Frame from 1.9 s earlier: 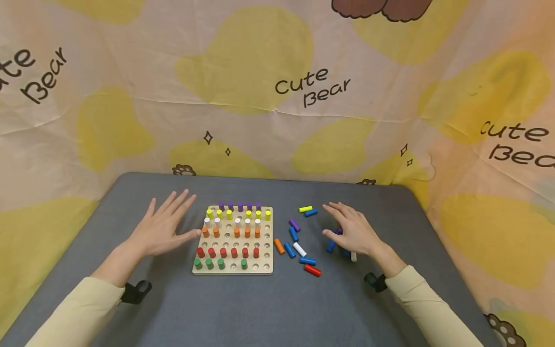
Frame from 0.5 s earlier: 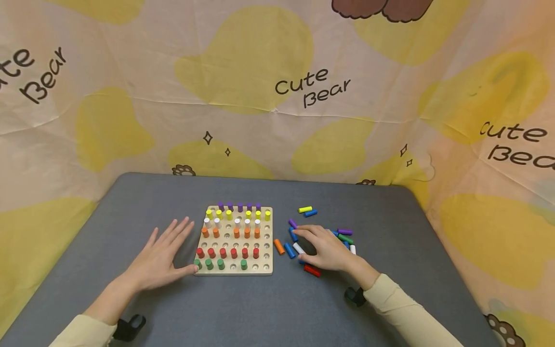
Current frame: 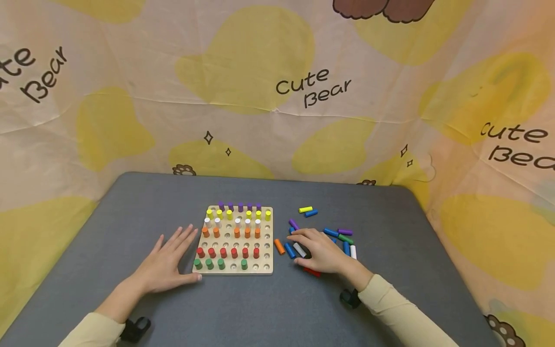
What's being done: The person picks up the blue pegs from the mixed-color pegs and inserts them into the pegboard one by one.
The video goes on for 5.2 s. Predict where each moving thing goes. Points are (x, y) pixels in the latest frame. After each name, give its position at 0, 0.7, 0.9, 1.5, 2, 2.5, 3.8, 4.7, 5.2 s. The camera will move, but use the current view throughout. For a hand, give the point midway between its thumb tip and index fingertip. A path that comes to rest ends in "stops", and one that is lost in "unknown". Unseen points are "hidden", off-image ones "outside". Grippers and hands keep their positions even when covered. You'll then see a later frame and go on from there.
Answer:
blue peg: (290, 251) (290, 251) (290, 251) (289, 249) (289, 246) (283, 240) (261, 230) (232, 229) (223, 232)
right hand: (287, 250) (287, 250) (286, 250) (285, 250) (285, 247) (279, 241) (255, 231) (227, 231) (216, 233)

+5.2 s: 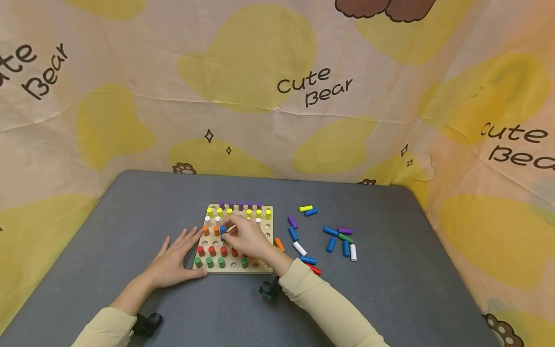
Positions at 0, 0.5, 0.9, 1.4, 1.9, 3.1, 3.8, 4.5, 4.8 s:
blue peg: (224, 230) (213, 235) (209, 236) (204, 237) stops
right hand: (217, 232) (207, 235) (203, 236) (199, 236) (198, 235) (204, 234) (223, 234) (264, 218) (277, 218)

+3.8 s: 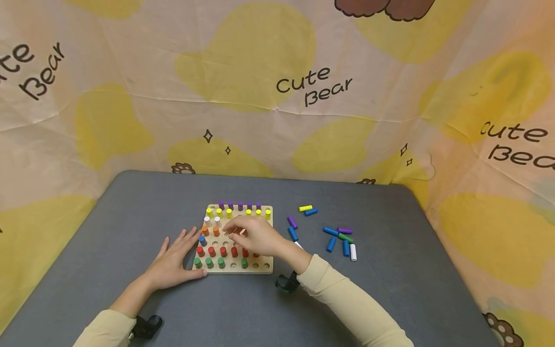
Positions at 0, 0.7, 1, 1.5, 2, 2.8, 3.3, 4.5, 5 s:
right hand: (223, 234) (264, 218) (276, 218) (286, 223) (288, 231) (289, 232) (288, 232) stops

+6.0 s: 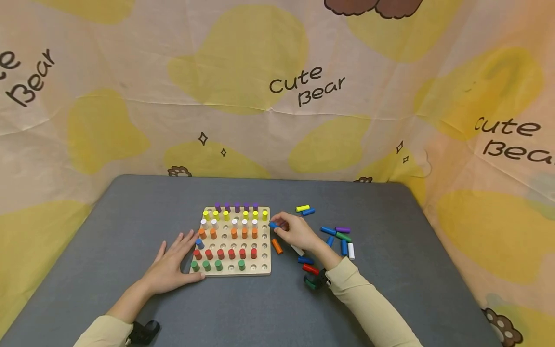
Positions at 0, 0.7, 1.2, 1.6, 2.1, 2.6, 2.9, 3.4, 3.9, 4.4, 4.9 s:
blue peg: (273, 226) (263, 222) (253, 225) (242, 226) (230, 230) (219, 234) (215, 237) (211, 239) stops
right hand: (269, 226) (257, 224) (246, 227) (236, 228) (223, 232) (213, 235) (208, 238) stops

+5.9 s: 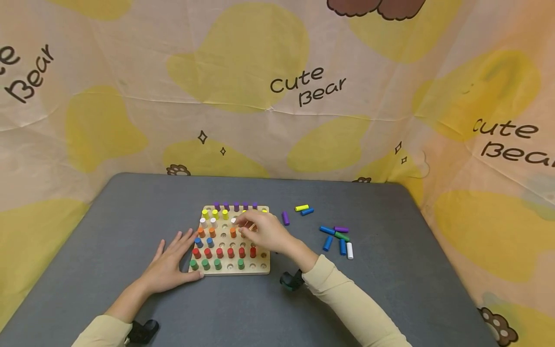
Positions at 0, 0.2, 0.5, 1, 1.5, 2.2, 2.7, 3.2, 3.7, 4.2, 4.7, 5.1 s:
blue peg: (306, 262) (306, 262) (306, 262) (306, 262) (306, 262) (303, 259) (303, 257) (303, 257) (303, 254) (298, 248) (286, 244) (275, 238)
right hand: (234, 228) (244, 228) (259, 234) (280, 246) (295, 254) (299, 260) (299, 257) (298, 258) (298, 256) (291, 250) (279, 245) (270, 239)

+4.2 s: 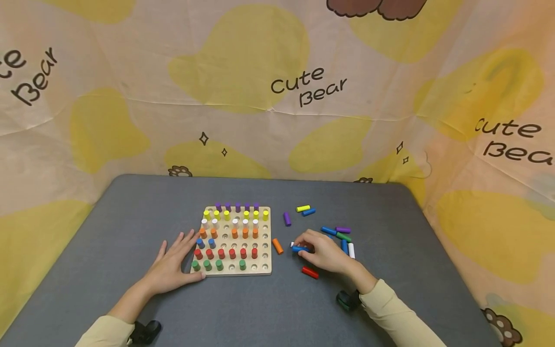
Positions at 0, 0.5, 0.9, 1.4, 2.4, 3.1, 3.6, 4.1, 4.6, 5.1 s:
blue peg: (299, 249) (287, 244) (276, 239) (261, 235) (237, 236) (225, 237) (223, 238) stops
right hand: (293, 251) (281, 246) (271, 240) (256, 237) (232, 237) (221, 239) stops

